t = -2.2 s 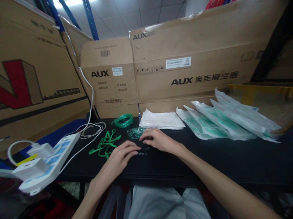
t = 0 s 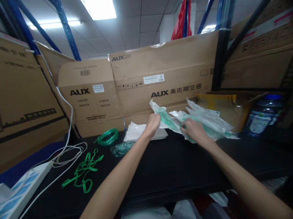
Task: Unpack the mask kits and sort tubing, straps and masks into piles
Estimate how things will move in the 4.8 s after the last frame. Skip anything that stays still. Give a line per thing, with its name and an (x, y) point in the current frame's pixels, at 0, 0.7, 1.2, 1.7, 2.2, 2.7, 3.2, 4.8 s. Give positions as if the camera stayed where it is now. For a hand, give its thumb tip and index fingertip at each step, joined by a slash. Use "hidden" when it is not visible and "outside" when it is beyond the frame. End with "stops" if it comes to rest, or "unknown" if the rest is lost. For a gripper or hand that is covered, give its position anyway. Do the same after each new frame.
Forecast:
white plastic pouch: (164, 118) (133, 105) (142, 117) (142, 121) (142, 124) (148, 130) (140, 130) (145, 131)
green tubing coil: (168, 120) (140, 113) (150, 124) (158, 123) (188, 109) (185, 111) (176, 139) (183, 150)
clear oxygen mask: hidden (135, 105) (150, 127) (168, 124) (179, 121) (184, 119) (189, 138) (148, 164)
green elastic strap: hidden (135, 98) (145, 115) (147, 126) (175, 135) (179, 140) (165, 149) (150, 148)
left hand: (161, 111)/(162, 114) (127, 117)/(132, 115) (134, 120)/(140, 124) unknown
right hand: (182, 127)/(182, 129) (153, 122)/(153, 116) (162, 117)/(149, 125) (169, 113)/(168, 119) (191, 110)/(184, 115) (191, 111)/(183, 118) (187, 129)/(190, 140) unknown

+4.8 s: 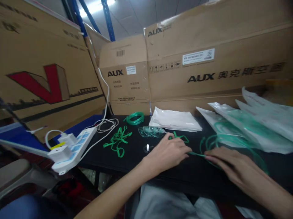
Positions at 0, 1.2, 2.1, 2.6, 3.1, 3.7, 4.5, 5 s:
green tubing coil: (231, 152) (231, 152) (236, 147) (260, 168) (259, 169) (254, 178) (236, 143) (160, 106)
clear oxygen mask: (183, 152) (179, 163) (169, 152) (170, 156) stops
green elastic strap: (179, 137) (177, 143) (175, 140) (171, 144) stops
left hand: (191, 157)/(191, 154) (183, 167)/(185, 163) (183, 153)/(184, 143) (230, 140)/(207, 152) (285, 204)/(251, 166) outside (227, 123)/(212, 132) (154, 102)/(151, 107)

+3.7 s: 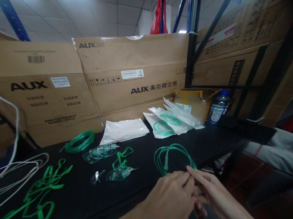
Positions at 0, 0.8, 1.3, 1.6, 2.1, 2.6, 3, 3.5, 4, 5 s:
green tubing coil: (174, 159) (160, 140) (103, 123) (81, 133) (75, 140) stops
clear oxygen mask: (119, 174) (119, 174) (119, 174) (119, 174) (119, 174) (125, 163) (138, 147) (141, 160) (147, 158) (145, 159)
green elastic strap: (122, 158) (122, 158) (122, 158) (122, 158) (122, 158) (130, 163) (137, 156) (134, 164) (132, 160) (126, 162)
left hand: (198, 200)/(198, 190) (152, 127)/(148, 135) (97, 120)/(96, 125) (76, 134)/(74, 137) (87, 142)/(88, 142) (122, 153)/(122, 166) (129, 151)/(136, 153) (141, 169)/(143, 174) (127, 164)/(120, 180) (129, 158)/(128, 168)
right hand: (186, 167)/(187, 183) (171, 143)/(169, 148) (112, 126)/(111, 128) (83, 130)/(85, 130) (99, 146)/(102, 151) (126, 180)/(125, 156) (141, 148)/(134, 150) (135, 159)/(132, 156) (144, 153)/(140, 151) (142, 156)/(139, 152)

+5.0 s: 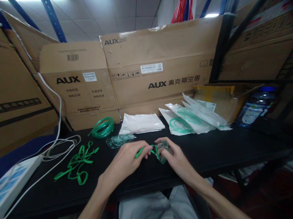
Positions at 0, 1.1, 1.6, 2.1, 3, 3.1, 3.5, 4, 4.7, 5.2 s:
clear oxygen mask: (162, 151) (169, 146) (166, 151) (155, 160) (156, 148) (155, 149) (158, 156) (159, 155) (159, 158) (158, 160)
green elastic strap: (146, 151) (138, 181) (74, 156) (71, 159) (65, 163) stops
metal nose clip: hidden hidden hidden (146, 166) (150, 148) (149, 149) (151, 153) (152, 151) (153, 152) (151, 154)
left hand: (149, 147)/(147, 156) (142, 165)/(132, 182) (85, 148)/(80, 153) unknown
right hand: (160, 148)/(157, 143) (164, 142)/(165, 145) (159, 146)/(160, 149) (146, 168)/(148, 150) (154, 150)/(154, 143) (154, 152)/(153, 144) (153, 155)/(151, 151) (155, 152)/(152, 149) (157, 153)/(152, 150) (155, 152)/(150, 151)

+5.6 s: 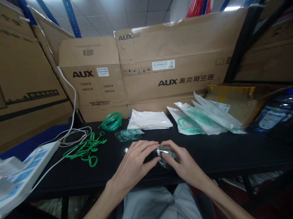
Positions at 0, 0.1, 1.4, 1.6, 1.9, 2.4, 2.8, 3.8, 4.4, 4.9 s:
clear oxygen mask: (166, 157) (166, 157) (165, 156) (165, 156) (163, 155) (162, 155) (161, 156) (143, 128) (138, 133) (138, 133)
metal nose clip: (158, 152) (158, 153) (158, 156) (157, 156) (156, 157) (128, 152) (127, 151) (131, 151) stops
left hand: (158, 159)/(161, 148) (158, 158)/(160, 148) (160, 162)/(163, 153) (159, 161)/(162, 152) (154, 158)/(160, 148) (135, 156)/(136, 151) (127, 155)/(127, 145) (131, 157)/(133, 147) (122, 145)/(124, 148) (125, 148)/(127, 150)
right hand: (162, 153)/(160, 150) (162, 154)/(159, 151) (162, 151)/(159, 152) (162, 151)/(159, 152) (163, 148)/(161, 152) (162, 149)/(160, 152) (162, 150)/(159, 152) (141, 129)/(142, 125) (138, 144)/(135, 140) (131, 146)/(129, 149)

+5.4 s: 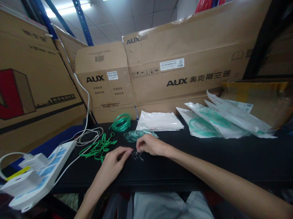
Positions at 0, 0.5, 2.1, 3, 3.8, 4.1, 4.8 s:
white plastic pouch: (198, 124) (198, 124) (198, 124) (200, 116) (147, 91) (145, 94) (153, 104)
green tubing and mask bundle: (202, 127) (202, 127) (202, 127) (205, 122) (152, 98) (153, 101) (166, 107)
left hand: (131, 151)/(134, 153) (131, 153)/(135, 153) (233, 210)/(237, 215) unknown
right hand: (139, 151)/(137, 153) (144, 153)/(145, 158) unknown

